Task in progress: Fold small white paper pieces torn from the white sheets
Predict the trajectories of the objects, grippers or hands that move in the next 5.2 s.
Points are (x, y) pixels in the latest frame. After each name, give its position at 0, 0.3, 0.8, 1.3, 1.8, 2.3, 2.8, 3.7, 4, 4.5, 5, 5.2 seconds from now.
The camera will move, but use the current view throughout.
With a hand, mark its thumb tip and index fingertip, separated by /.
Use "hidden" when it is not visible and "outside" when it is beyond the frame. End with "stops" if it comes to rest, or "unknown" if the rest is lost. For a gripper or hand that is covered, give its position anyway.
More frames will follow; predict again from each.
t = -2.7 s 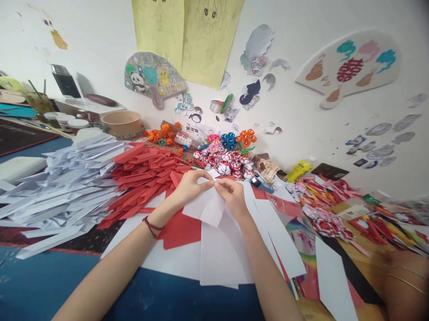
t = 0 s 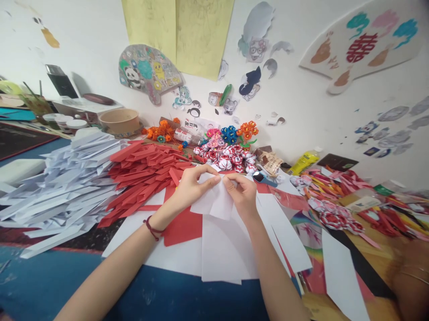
small white paper piece: (216, 200) (217, 198) (216, 194) (215, 186) (216, 187) (218, 187) (224, 186) (229, 178) (233, 177) (231, 171) (235, 170) (235, 170)
small white paper piece: hidden hidden hidden hidden hidden hidden hidden (211, 176) (210, 175) (212, 171) (212, 169) (215, 165)
left hand: (220, 177)/(218, 178) (218, 176)/(216, 178) (214, 173)/(213, 174) (210, 169)/(205, 175) (210, 170)/(203, 178) (211, 170)/(206, 178) (213, 170)/(208, 177) (213, 170)/(210, 174) (213, 168)/(208, 173) (215, 173)/(210, 177) (215, 173)/(214, 172) (214, 173)/(212, 173)
right hand: (225, 179)/(222, 182) (223, 179)/(220, 180) (221, 179)/(220, 177) (223, 175)/(221, 174) (224, 174)/(222, 177) (226, 174)/(225, 180) (229, 174)/(228, 183) (227, 175)/(224, 179) (231, 173)/(226, 174) (226, 176)/(225, 176) (228, 174)/(228, 174) (223, 178)/(223, 176)

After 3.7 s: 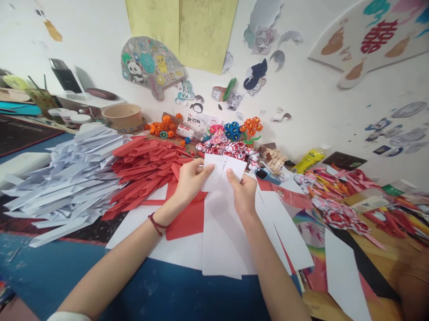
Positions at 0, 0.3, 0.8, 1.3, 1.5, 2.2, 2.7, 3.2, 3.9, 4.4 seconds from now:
small white paper piece: (231, 175) (236, 173) (234, 167) (237, 166) (238, 166) (248, 163) (219, 168) (199, 161) (218, 176) (219, 172)
small white paper piece: (213, 172) (213, 171) (215, 167) (215, 164) (217, 161) (202, 150) (217, 169) (199, 161) (216, 176) (218, 173)
left hand: (216, 166)/(212, 170) (215, 164)/(210, 169) (217, 169)/(213, 173) (217, 169)/(216, 168) (217, 169)/(215, 169) (208, 161)/(205, 163) (211, 168)/(206, 181) (193, 153)/(191, 166) (214, 174)/(211, 175) (215, 174)/(211, 175)
right hand: (229, 171)/(226, 176) (234, 169)/(229, 171) (228, 172)/(227, 172) (231, 171)/(230, 170) (225, 174)/(226, 172) (234, 171)/(234, 173) (222, 174)/(212, 184) (225, 174)/(219, 180) (217, 179)/(217, 188) (221, 177)/(222, 184)

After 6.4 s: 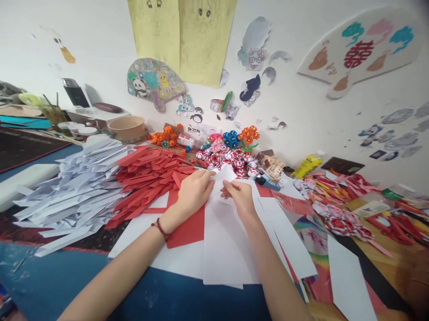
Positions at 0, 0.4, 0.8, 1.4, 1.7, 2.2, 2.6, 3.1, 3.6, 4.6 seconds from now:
small white paper piece: (223, 179) (221, 184) (215, 181) (221, 177) (224, 178) (222, 181) (218, 186) (214, 187) (214, 188) (221, 186)
left hand: (212, 181)/(215, 176) (212, 187)/(225, 176) (212, 179)/(211, 177) (211, 186)/(224, 172) (219, 187)/(227, 174) (221, 186)/(215, 193) (218, 178)/(218, 180) (218, 178)/(217, 180) (216, 177)/(217, 180) (223, 182)/(220, 182)
right hand: (224, 180)/(222, 190) (226, 179)/(223, 189) (217, 185)/(215, 195) (225, 178)/(218, 189) (227, 177)/(222, 189) (226, 179)/(223, 184) (224, 182)/(222, 186) (220, 185)/(219, 190) (220, 183)/(219, 192) (229, 179)/(226, 190)

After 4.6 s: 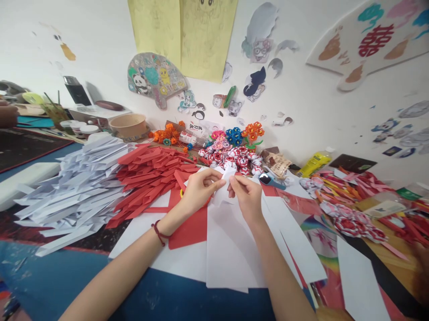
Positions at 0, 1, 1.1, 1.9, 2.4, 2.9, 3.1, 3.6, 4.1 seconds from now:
small white paper piece: (225, 185) (217, 194) (217, 194) (218, 200) (225, 193) stops
left hand: (226, 181)/(223, 181) (223, 177)/(220, 183) (222, 176)/(219, 183) (220, 176)/(219, 182) (228, 182)/(223, 191) (231, 187)/(226, 193) (231, 185)/(225, 191) (232, 186)/(223, 193) (233, 186)/(223, 197)
right hand: (233, 178)/(230, 189) (225, 184)/(224, 194) (225, 183)/(224, 194) (223, 183)/(226, 196) (233, 178)/(234, 189) stops

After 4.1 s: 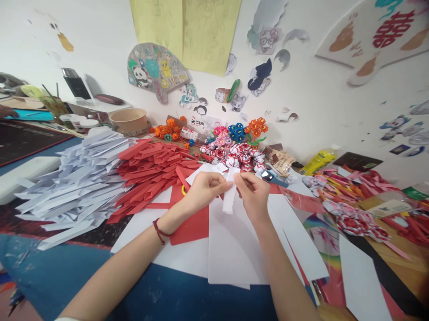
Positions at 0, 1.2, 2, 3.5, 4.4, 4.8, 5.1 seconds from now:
small white paper piece: (230, 192) (240, 182) (224, 188) (237, 187) (232, 187) (227, 180) (227, 178)
left hand: (237, 183)/(226, 194) (232, 182)/(228, 195) (226, 176)/(225, 181) (227, 192)/(228, 195) (230, 183)/(229, 191) (221, 184)/(222, 187) (225, 178)/(221, 168)
right hand: (237, 175)/(236, 184) (251, 168)/(248, 179) (231, 177)/(233, 182) (248, 171)/(246, 180) (242, 169)/(242, 180) (227, 174)/(231, 187) (230, 176)/(229, 183)

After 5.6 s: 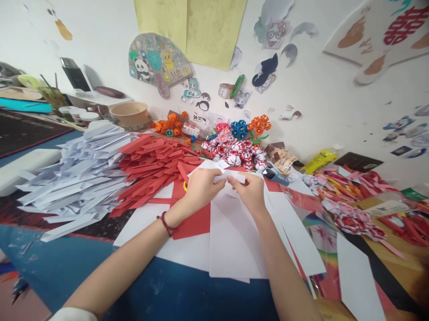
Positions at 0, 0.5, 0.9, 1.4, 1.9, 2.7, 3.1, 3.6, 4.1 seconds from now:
left hand: (223, 179)/(219, 185) (216, 173)/(215, 177) (220, 164)/(220, 170) (223, 175)/(225, 170) (227, 180)/(228, 183) (237, 187)/(234, 184) (238, 187)/(234, 185) (233, 183)/(233, 188) (229, 172)/(231, 179)
right hand: (230, 177)/(235, 188) (239, 173)/(240, 179) (239, 173)/(238, 176) (251, 166)/(244, 159) (234, 173)/(232, 176) (238, 173)/(232, 171) (237, 172)/(231, 170) (231, 174)/(227, 171) (230, 171)/(228, 167)

